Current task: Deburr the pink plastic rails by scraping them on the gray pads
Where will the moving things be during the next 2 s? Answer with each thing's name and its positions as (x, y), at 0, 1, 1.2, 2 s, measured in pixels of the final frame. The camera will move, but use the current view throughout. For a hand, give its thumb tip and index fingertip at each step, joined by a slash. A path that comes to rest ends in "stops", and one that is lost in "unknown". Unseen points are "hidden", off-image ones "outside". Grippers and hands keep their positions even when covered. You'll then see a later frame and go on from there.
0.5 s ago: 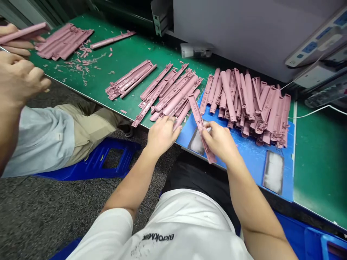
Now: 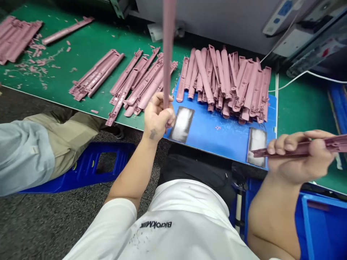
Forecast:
pink plastic rail: (304, 148) (289, 145) (293, 144) (312, 140)
pink plastic rail: (169, 43) (238, 88) (249, 103) (217, 80)
left hand: (172, 110)/(165, 102) (218, 117)/(200, 127) (220, 119)/(204, 127) (211, 112)/(192, 128)
right hand: (315, 142)/(305, 141) (270, 134)/(269, 153) unknown

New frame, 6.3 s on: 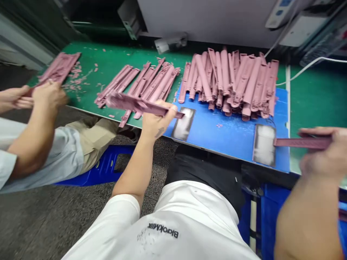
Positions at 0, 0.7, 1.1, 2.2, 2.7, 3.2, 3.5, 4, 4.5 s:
pink plastic rail: (309, 143) outside outside outside (346, 78) (343, 73) outside outside (331, 228)
pink plastic rail: (144, 107) (149, 70) (163, 76) hidden hidden (177, 71) (178, 63) (150, 130) (140, 158)
left hand: (179, 102)/(173, 108) (167, 87)/(166, 102) (174, 87)/(165, 100) unknown
right hand: (341, 126)/(328, 127) (346, 107)/(323, 133) outside/(331, 136) (308, 80)/(302, 107) unknown

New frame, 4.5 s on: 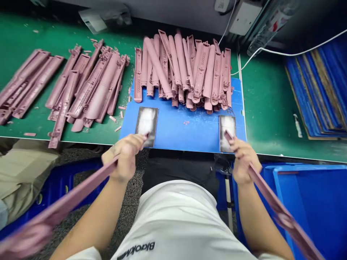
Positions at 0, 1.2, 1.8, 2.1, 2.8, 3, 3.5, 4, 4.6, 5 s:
pink plastic rail: (274, 202) (277, 109) (276, 109) (261, 167) (200, 59) (183, 60) hidden hidden hidden hidden
pink plastic rail: (73, 199) (118, 77) (117, 77) (96, 174) (148, 77) (160, 54) hidden hidden hidden hidden
pink plastic rail: hidden hidden hidden hidden hidden hidden (99, 87) (112, 90) (84, 63) (141, 135)
left hand: (135, 131)/(129, 147) (142, 96)/(133, 115) (137, 92)/(132, 114) (138, 116)/(145, 125) unknown
right hand: (250, 144)/(238, 151) (250, 112)/(246, 129) (250, 116)/(245, 129) (246, 121)/(234, 127) (192, 48)/(185, 41) (191, 58)/(185, 57) (149, 60)/(155, 67) (110, 87)/(114, 82) (103, 78)/(101, 63) (145, 128)/(156, 123)

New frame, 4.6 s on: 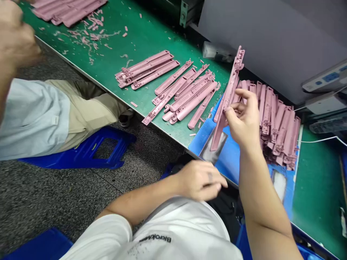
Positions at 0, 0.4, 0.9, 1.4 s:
pink plastic rail: (228, 97) (240, 166) (290, 221) outside
pink plastic rail: (164, 101) (164, 101) (173, 94) (203, 66)
left hand: (217, 182)/(225, 185) (268, 211)/(263, 202) (162, 109)/(156, 108) (204, 126)/(188, 118)
right hand: (224, 107)/(227, 97) (239, 160)/(238, 156) (274, 205)/(274, 192) (328, 219)/(328, 229)

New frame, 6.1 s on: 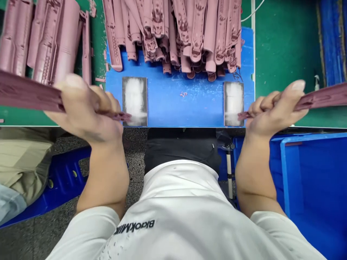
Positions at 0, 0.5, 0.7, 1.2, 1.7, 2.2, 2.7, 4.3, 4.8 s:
pink plastic rail: (309, 100) (306, 74) (282, 95) (253, 120) (325, 105) (331, 54) (323, 77) outside outside
pink plastic rail: (38, 96) (41, 49) (33, 53) (124, 128) (22, 96) (15, 21) outside outside outside
left hand: (82, 55)/(90, 92) (108, 78)/(105, 105) (107, 77)/(104, 110) (127, 132)/(120, 110) (92, 83)/(88, 87) (51, 26)/(82, 75) outside/(98, 69) outside/(109, 57) (87, 26)/(110, 83)
right hand: (298, 82)/(281, 109) (276, 72)/(258, 106) unknown

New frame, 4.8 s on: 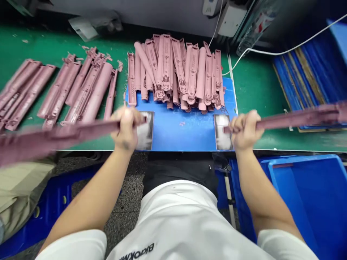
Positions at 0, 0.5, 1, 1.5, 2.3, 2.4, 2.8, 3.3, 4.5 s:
pink plastic rail: (293, 119) (297, 130) (282, 171) (267, 68) hidden hidden hidden hidden hidden
pink plastic rail: (70, 134) (53, 108) (63, 199) (73, 62) hidden hidden hidden hidden hidden
pink plastic rail: (98, 94) (98, 94) (98, 94) (98, 94) (98, 94) (98, 94) (130, 110) (146, 115) (267, 141)
pink plastic rail: hidden hidden hidden hidden (79, 97) (79, 97) (58, 106) (65, 101) (109, 152)
left hand: (128, 99)/(130, 122) (134, 118)/(122, 140) (120, 150)/(122, 167) (142, 38)/(138, 33) (87, 104)/(84, 105) (84, 104)/(82, 104) (60, 118)/(62, 99) (72, 125)/(74, 111) (108, 158)/(115, 126)
right hand: (258, 104)/(247, 124) (240, 125)/(238, 142) (252, 151)/(243, 160) (229, 35)/(226, 41) (98, 101)/(111, 98) (105, 102)/(114, 97) (132, 104)/(131, 101) (147, 112)/(144, 106) (240, 137)/(241, 139)

